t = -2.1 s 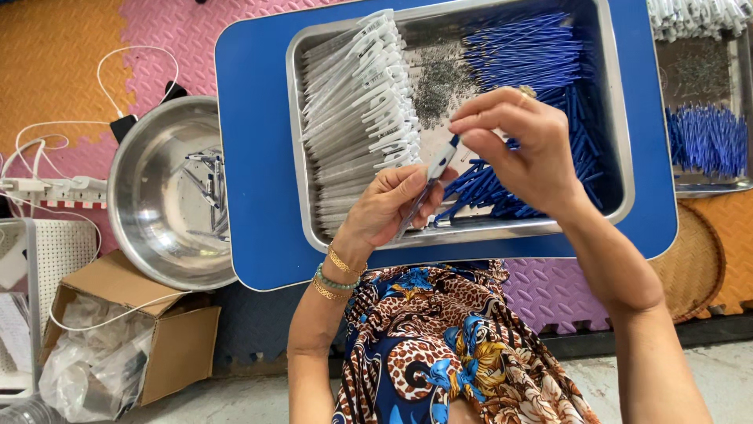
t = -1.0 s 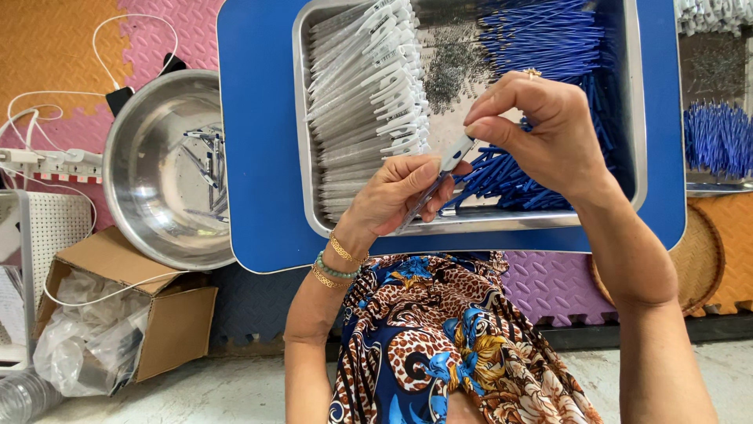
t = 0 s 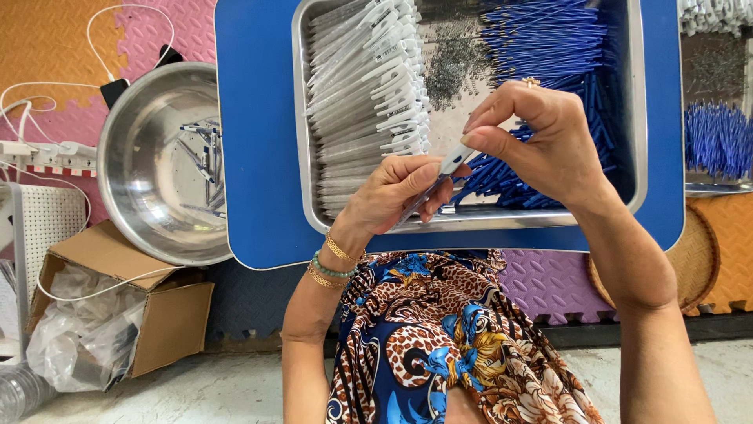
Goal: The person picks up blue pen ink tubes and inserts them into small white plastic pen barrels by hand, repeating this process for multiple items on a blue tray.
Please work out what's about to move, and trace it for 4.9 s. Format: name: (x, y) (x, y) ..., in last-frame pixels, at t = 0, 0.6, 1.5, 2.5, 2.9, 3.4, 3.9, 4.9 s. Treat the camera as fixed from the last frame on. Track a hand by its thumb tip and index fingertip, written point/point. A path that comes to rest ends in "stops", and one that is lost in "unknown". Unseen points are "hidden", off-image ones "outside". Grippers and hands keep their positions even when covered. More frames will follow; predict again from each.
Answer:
white pen with blue push button: (438, 180) (437, 182) (438, 183) (437, 184) (434, 178) (361, 164) (415, 166) (170, 178)
left hand: (435, 170)/(467, 174) (432, 173)/(465, 178) (435, 174)/(465, 178) (433, 174)/(466, 179) (430, 172)/(454, 161) (355, 179)/(379, 176) (408, 175)/(434, 168) (187, 191)/(176, 180)
right hand: (464, 135)/(483, 137) (470, 136)/(473, 136) (462, 140)/(484, 144) (468, 143)/(474, 139) (458, 136)/(462, 130) (501, 115)/(503, 96) (442, 157)/(433, 137) (502, 111)/(498, 97)

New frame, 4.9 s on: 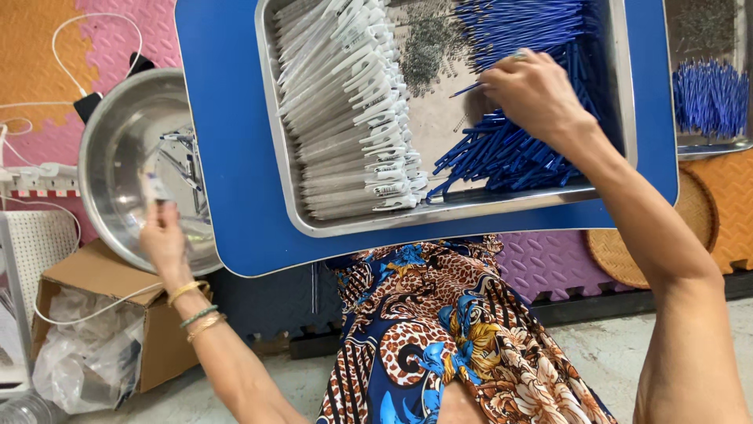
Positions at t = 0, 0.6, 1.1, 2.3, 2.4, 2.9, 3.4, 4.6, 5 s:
thin blue ink refill: (469, 88) hidden hidden hidden hidden hidden hidden (466, 117) (463, 119)
left hand: (172, 204)/(160, 194) (309, 150)/(307, 128) (394, 146)/(399, 124) (444, 121)/(444, 107) (439, 114)/(441, 101) (430, 106)/(429, 86) (430, 102)/(429, 83) (451, 125)/(460, 112) (455, 137)/(469, 128)
right hand: (485, 93)/(480, 78) (486, 99)/(477, 95) (459, 123)/(461, 119) (443, 125)/(446, 121) (440, 120)/(443, 118) (436, 112)/(441, 106) (436, 110)/(442, 105) (465, 125)/(463, 112) (464, 127)/(462, 116)

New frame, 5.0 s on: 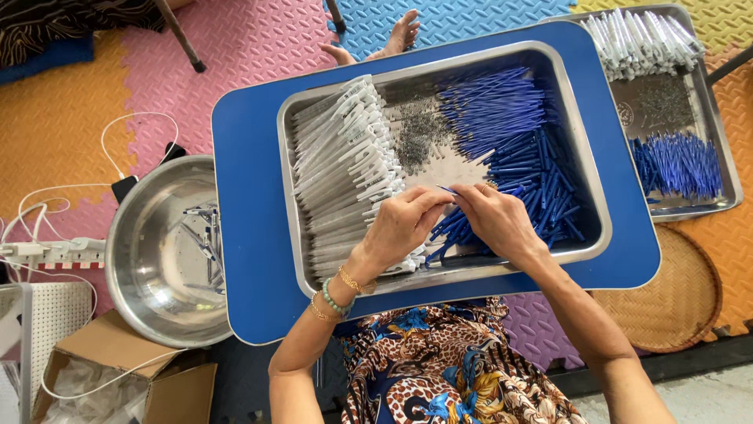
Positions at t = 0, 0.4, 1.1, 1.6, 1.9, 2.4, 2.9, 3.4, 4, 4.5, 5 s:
thin blue ink refill: (449, 191) (453, 212) (425, 217) (429, 224) (422, 219) (426, 208) (410, 194) (409, 178) (407, 155) hidden hidden
white plastic pen barrel: hidden hidden hidden hidden hidden hidden (360, 208) (363, 216) (368, 200) (363, 209) (365, 227)
left hand: (443, 206)/(454, 198) (399, 216)/(400, 204) (404, 209)/(401, 193) (416, 222)/(409, 199) (399, 228)/(390, 200) (351, 222)/(351, 210) (355, 220)/(353, 209) (360, 219)/(361, 209) (371, 218)/(369, 202) (370, 216)/(368, 201) (376, 232)/(339, 176)
right hand: (453, 197)/(450, 188) (460, 223)/(452, 208) (438, 221)/(432, 215) (434, 230)/(428, 216) (440, 226)/(429, 217) (442, 211)/(432, 209) (431, 191)/(421, 196) (414, 197)/(411, 206) (461, 151)/(477, 101) (447, 128)/(439, 115) (523, 148)/(509, 138)

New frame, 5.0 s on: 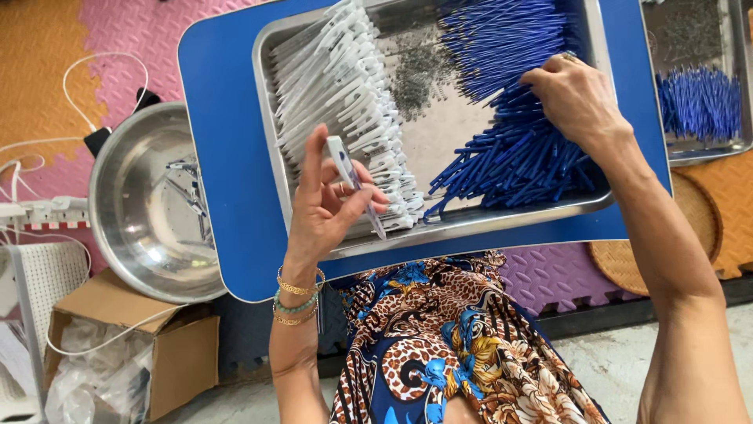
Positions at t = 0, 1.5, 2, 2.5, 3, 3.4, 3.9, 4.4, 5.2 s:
white plastic pen barrel: (356, 186) (387, 206) (405, 168) (410, 178) (413, 179) (414, 180) (421, 175) (418, 178) (427, 188)
dark blue pen plunger: hidden hidden (460, 142) (448, 160) (463, 146) (466, 146) (452, 147) (445, 150) (455, 167)
left hand: (369, 191)/(323, 128) (400, 210)/(388, 146) (409, 181)/(418, 141) (411, 190)/(427, 156) (413, 195)/(425, 160) (416, 194)/(430, 163) (427, 184)/(440, 147) (422, 187)/(435, 150) (431, 203)/(445, 165)
right hand: (536, 88)/(521, 77) outside (471, 145)/(462, 134) (461, 161)/(447, 147) (458, 147)/(462, 133) (457, 153)/(458, 131) (529, 166)/(542, 67) outside outside/(746, 171)

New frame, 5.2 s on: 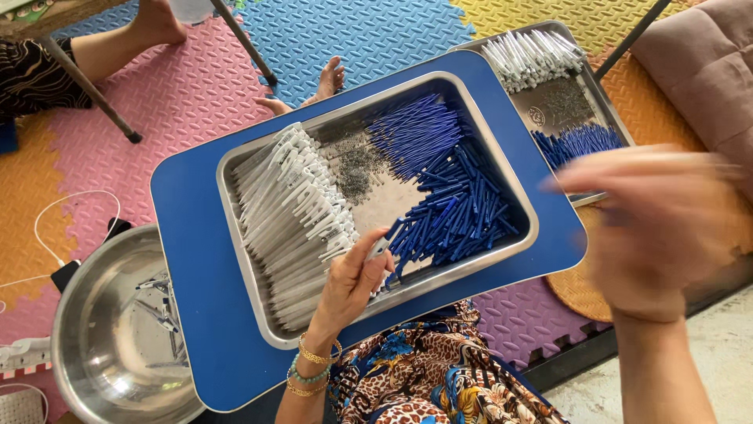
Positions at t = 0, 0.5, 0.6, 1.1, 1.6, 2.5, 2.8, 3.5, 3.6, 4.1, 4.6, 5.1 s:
white plastic pen barrel: (374, 251) (384, 261) (383, 260) (385, 264) (367, 249) (375, 246) (374, 250) (368, 247) (369, 247) (377, 247) stops
dark blue pen plunger: (393, 230) (400, 242) (402, 240) (401, 250) hidden hidden hidden (389, 229) stops
left hand: (381, 262)/(384, 229) (387, 269)/(399, 242) (386, 271)/(398, 243) (390, 273)/(400, 245) (372, 255)/(377, 235) (385, 252)/(387, 228) (381, 259)/(384, 236) (377, 260)/(375, 237) (376, 259)/(376, 237) (385, 256)/(385, 235) (372, 259)/(378, 236) (376, 266)/(375, 241)
right hand: (623, 185)/(561, 193) (412, 236)/(399, 231) (412, 236)/(403, 227) (406, 246)/(401, 245) (385, 244)/(381, 234) (391, 225)/(394, 221) (386, 229)/(385, 225) (389, 229)/(384, 216) (390, 227)/(388, 224) (395, 227)/(416, 235) (394, 226)/(389, 225) (395, 227)/(398, 223)

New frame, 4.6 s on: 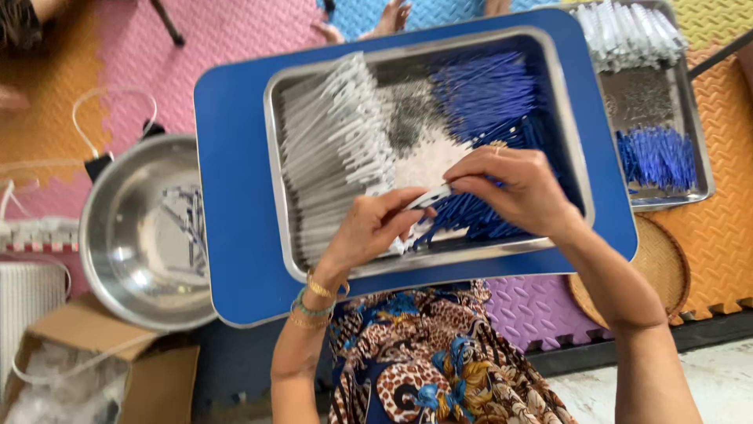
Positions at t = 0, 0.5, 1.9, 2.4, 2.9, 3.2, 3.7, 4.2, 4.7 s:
white plastic pen barrel: (425, 199) (424, 200) (431, 193) (392, 191) (374, 194) (364, 193) (388, 196) (416, 208) (410, 208)
dark blue pen plunger: (448, 180) (450, 179) hidden (404, 168) (378, 162) (361, 162) (395, 182) (415, 187) (419, 191)
left hand: (419, 210)/(431, 188) (421, 218)/(426, 192) (430, 211)/(432, 187) (390, 196)/(403, 184) (369, 192)/(383, 186) (355, 186)/(379, 181) (383, 197)/(402, 192) (397, 205)/(415, 188) (392, 207)/(409, 188)
right hand: (454, 180)/(448, 177) (452, 182)/(456, 178) (444, 189)/(446, 161) (468, 185)/(471, 158) (465, 189)/(465, 167) (458, 188)/(457, 170) (444, 198)/(446, 168) (441, 200)/(440, 174) (433, 205)/(434, 181)

